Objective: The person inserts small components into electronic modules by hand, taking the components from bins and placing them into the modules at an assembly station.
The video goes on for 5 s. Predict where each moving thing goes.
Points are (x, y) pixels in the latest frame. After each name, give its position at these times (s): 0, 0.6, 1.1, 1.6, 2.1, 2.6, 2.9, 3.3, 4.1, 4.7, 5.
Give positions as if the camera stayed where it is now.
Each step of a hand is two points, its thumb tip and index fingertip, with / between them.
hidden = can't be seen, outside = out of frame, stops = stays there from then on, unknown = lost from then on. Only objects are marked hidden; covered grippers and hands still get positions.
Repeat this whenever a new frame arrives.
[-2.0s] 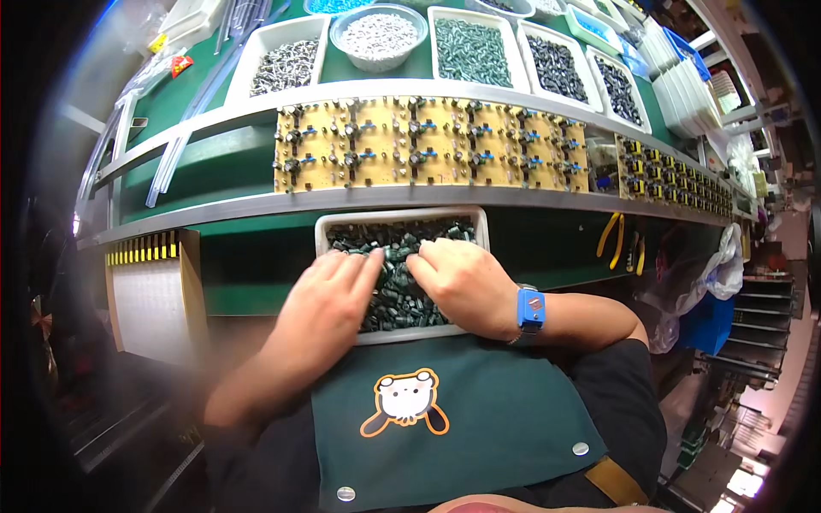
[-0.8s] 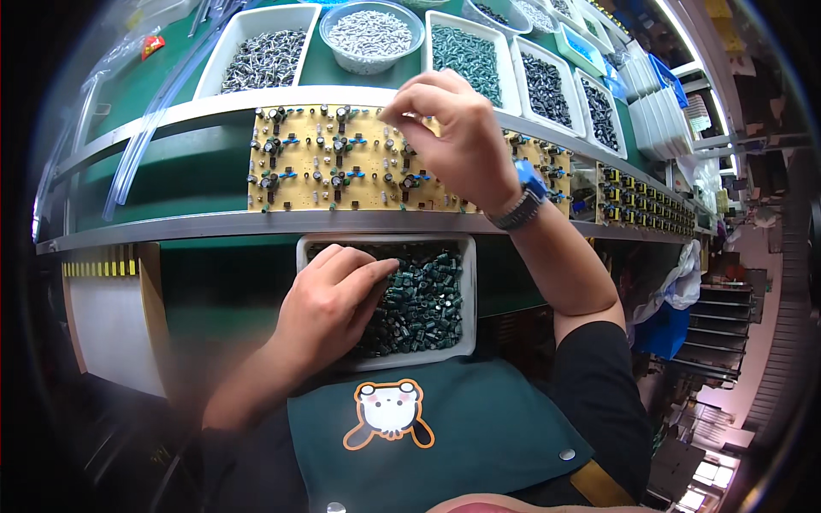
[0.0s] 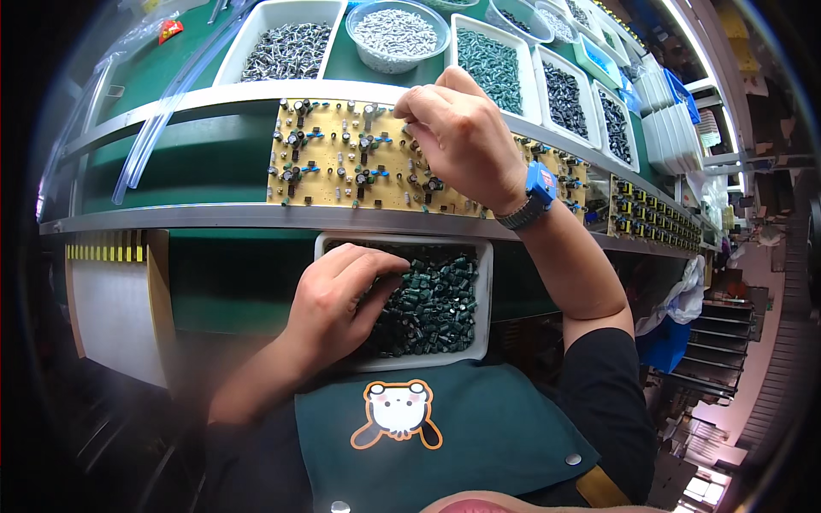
dark green capacitor: (405, 271) (360, 214) (323, 117) hidden hidden hidden hidden hidden hidden hidden hidden
dark green capacitor: hidden hidden (418, 283) (460, 249) (411, 155) (395, 160) (392, 158) hidden hidden hidden hidden
dark green capacitor: hidden hidden hidden hidden hidden (418, 286) (414, 280) (379, 266) (325, 155) hidden hidden
dark green capacitor: hidden hidden hidden hidden hidden hidden hidden hidden (405, 294) (436, 260) (435, 247)
left hand: (392, 286)/(401, 269) (346, 224)/(349, 204) (317, 122)/(314, 116) (342, 204)/(358, 169) (396, 315)/(412, 295) (402, 294)/(417, 279) (398, 292)/(408, 276) (378, 269)/(378, 262) (308, 161)/(324, 148) (323, 206)/(346, 181) (387, 305)/(397, 288)
right hand: (417, 120)/(407, 119) (414, 305)/(407, 291) (427, 298)/(430, 289) (460, 255)/(454, 244) (423, 157)/(416, 152) (411, 159)/(403, 158) (410, 160)/(402, 159) (418, 192)/(405, 182) (417, 304)/(422, 298) (441, 270)/(432, 251) (444, 253)/(432, 239)

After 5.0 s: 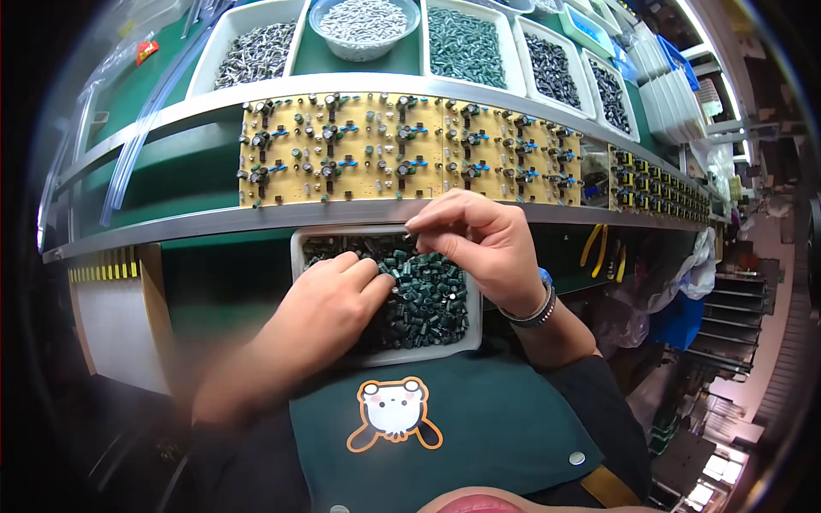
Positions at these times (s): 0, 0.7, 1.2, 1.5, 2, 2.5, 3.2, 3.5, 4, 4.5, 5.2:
dark green capacitor: (413, 236) (372, 180) (367, 182) hidden hidden hidden hidden hidden hidden hidden hidden
dark green capacitor: hidden (334, 254) (312, 231) (280, 191) (292, 186) hidden hidden hidden hidden hidden hidden
dark green capacitor: hidden hidden hidden hidden hidden hidden (509, 232) (523, 180) (486, 122) hidden hidden
dark green capacitor: hidden hidden hidden hidden hidden hidden hidden hidden (438, 273) (422, 259) (432, 109)
left hand: (374, 299)/(383, 281) (346, 271)/(353, 239) (302, 238)/(306, 216) (270, 199)/(275, 183) (282, 193)/(288, 181) (295, 201)/(307, 182) (423, 297)/(453, 266) (421, 297)/(442, 279) (420, 282)/(438, 272) (413, 268)/(418, 250) (413, 115)/(432, 104)
right hand: (423, 242)/(408, 228) (385, 179)/(374, 175) (383, 180)/(373, 176) (370, 186)/(363, 180) (377, 194)/(366, 171) (409, 300)/(404, 290) (515, 235)/(507, 226) (525, 191)/(525, 177) (499, 125)/(495, 123) (494, 186)/(490, 168) (478, 278)/(478, 272)

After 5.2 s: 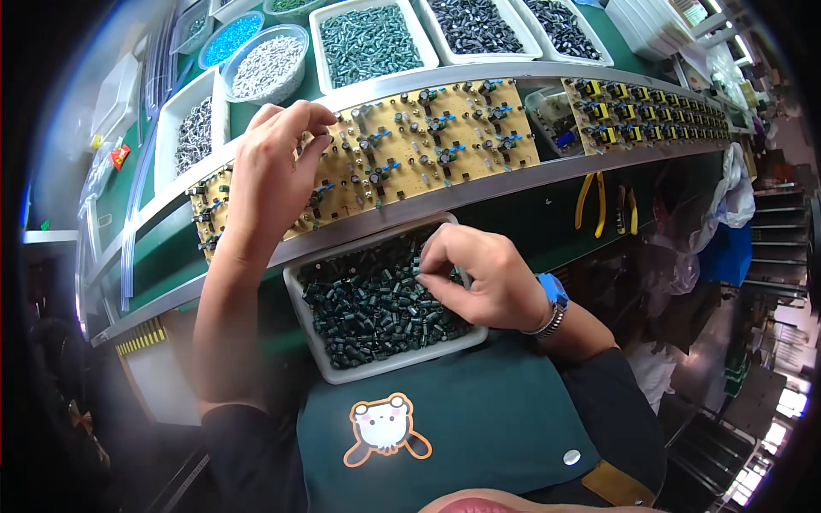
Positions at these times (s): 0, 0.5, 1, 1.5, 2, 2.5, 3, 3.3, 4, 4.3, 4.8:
dark green capacitor: (418, 272) (426, 251) (430, 188) (413, 142) (412, 142) hidden hidden hidden hidden hidden hidden
dark green capacitor: hidden hidden hidden hidden (356, 277) (336, 169) (337, 162) hidden hidden hidden hidden
dark green capacitor: hidden hidden hidden hidden hidden hidden (419, 264) (433, 237) (426, 179) (422, 181) hidden
dark green capacitor: hidden hidden hidden hidden hidden hidden hidden hidden hidden (371, 281) (349, 215)
left hand: (318, 142)/(328, 124) (322, 144)/(333, 118) (363, 318)/(373, 298) (374, 309)/(386, 290) (356, 300)/(351, 277) (326, 178)/(321, 172) (334, 164)/(321, 165) (323, 181)/(313, 174) (377, 309)/(381, 297) (366, 302)/(368, 282) (331, 218)/(343, 201)
right hand: (431, 279)/(423, 275) (437, 257)/(422, 246) (441, 197)/(433, 190) (421, 143)/(422, 141) (423, 145)/(427, 141) (415, 308)/(402, 295) (436, 268)/(424, 264) (440, 253)/(431, 237) (441, 183)/(419, 174) (434, 185)/(409, 171) (418, 310)/(391, 294)

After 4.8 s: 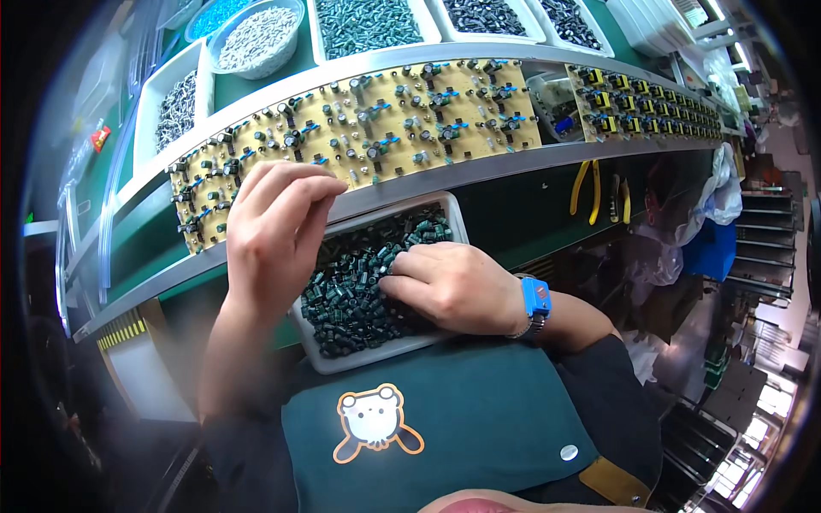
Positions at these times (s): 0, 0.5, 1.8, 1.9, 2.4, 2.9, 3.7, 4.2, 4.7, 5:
dark green capacitor: hidden (436, 231) (532, 66) (531, 84) hidden hidden hidden hidden hidden hidden
dark green capacitor: hidden hidden (388, 250) (376, 241) (453, 91) (459, 77) (460, 83) hidden hidden hidden
dark green capacitor: hidden hidden hidden hidden hidden hidden (468, 201) (520, 173) (532, 104) (525, 102)
left hand: (321, 194)/(336, 176) (329, 193)/(341, 162) (379, 265)/(383, 239) (365, 255)/(370, 230) (436, 98)/(446, 89) (449, 76)/(453, 72) (446, 77)/(454, 72) (373, 275)/(396, 256) (387, 295)/(405, 277) (380, 286)/(402, 267)
right hand: (410, 293)/(382, 277) (450, 242)/(432, 224) (528, 74)/(540, 69) (524, 90)/(536, 77) (405, 283)/(397, 269) (410, 269)/(400, 265) (475, 209)/(466, 193) (523, 183)/(519, 163) (542, 110)/(534, 100) (538, 106)/(530, 102)

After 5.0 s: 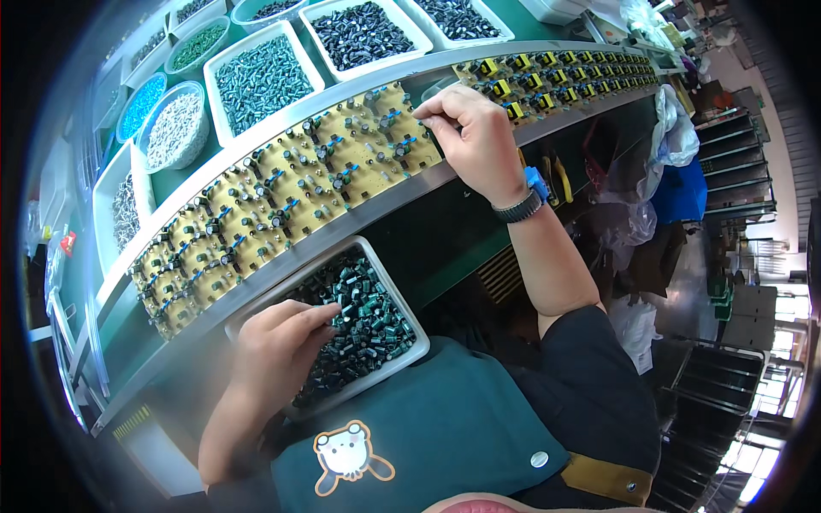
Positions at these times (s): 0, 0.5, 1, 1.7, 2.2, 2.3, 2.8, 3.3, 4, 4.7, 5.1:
white tray of dark green capacitors: (332, 327) (332, 327) (332, 327) (332, 327) (332, 327) (332, 327) (332, 327) (332, 327) (332, 327) (332, 334) (407, 69)
dark green capacitor: (336, 321) (315, 276) (347, 171) (361, 150) hidden hidden hidden hidden hidden hidden hidden
dark green capacitor: hidden hidden hidden (340, 300) (444, 151) (440, 145) (430, 150) hidden hidden hidden hidden
dark green capacitor: hidden hidden hidden hidden hidden hidden (333, 313) (356, 235) (368, 171) hidden hidden
left hand: (326, 334)/(339, 313) (317, 293)/(316, 262) (335, 185)/(345, 166) (347, 154)/(357, 144) (331, 332)/(340, 318) (332, 330)/(344, 315) (322, 326)/(329, 306) (346, 254)/(348, 229) (365, 177)/(349, 176) (345, 190)/(308, 171) (203, 356)/(202, 351)
right hand: (434, 119)/(423, 117) (429, 122)/(422, 122) (350, 327)/(336, 313) (355, 303)/(341, 289) (446, 172)/(438, 160) (456, 150)/(445, 142) (447, 150)/(436, 147) (380, 302)/(396, 291) (371, 297)/(384, 291) (386, 306)/(400, 305) (521, 118)/(519, 120)

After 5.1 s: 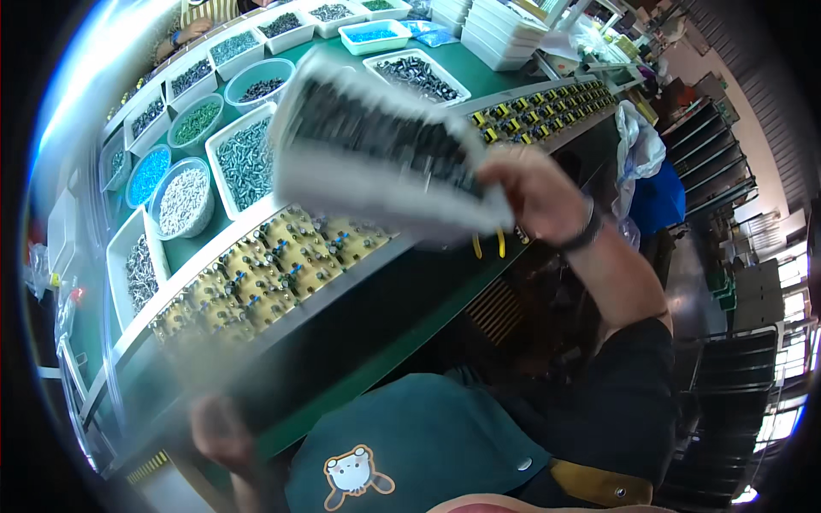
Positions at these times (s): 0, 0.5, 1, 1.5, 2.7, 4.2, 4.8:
white tray of dark green capacitors: (385, 147) (477, 62) (476, 70) stops
cardboard box of yellow transformers with foam sheet: (169, 485) (169, 485) (169, 485) (169, 485) (201, 460) (347, 402) (337, 402)
small yellow transformer: hidden hidden hidden hidden (199, 396) (199, 396) (417, 247)
left hand: (223, 399)/(221, 395) (278, 408)/(274, 403) (275, 405)/(268, 396) (276, 391)/(264, 384) (153, 483)/(159, 488) (249, 416)/(233, 397) (246, 406)/(233, 389)
right hand: (483, 176)/(481, 177) (476, 54)/(475, 57) (471, 103)/(466, 100) (411, 318)/(435, 320) (426, 290)/(444, 300) (397, 300)/(377, 289) (384, 302)/(366, 292)

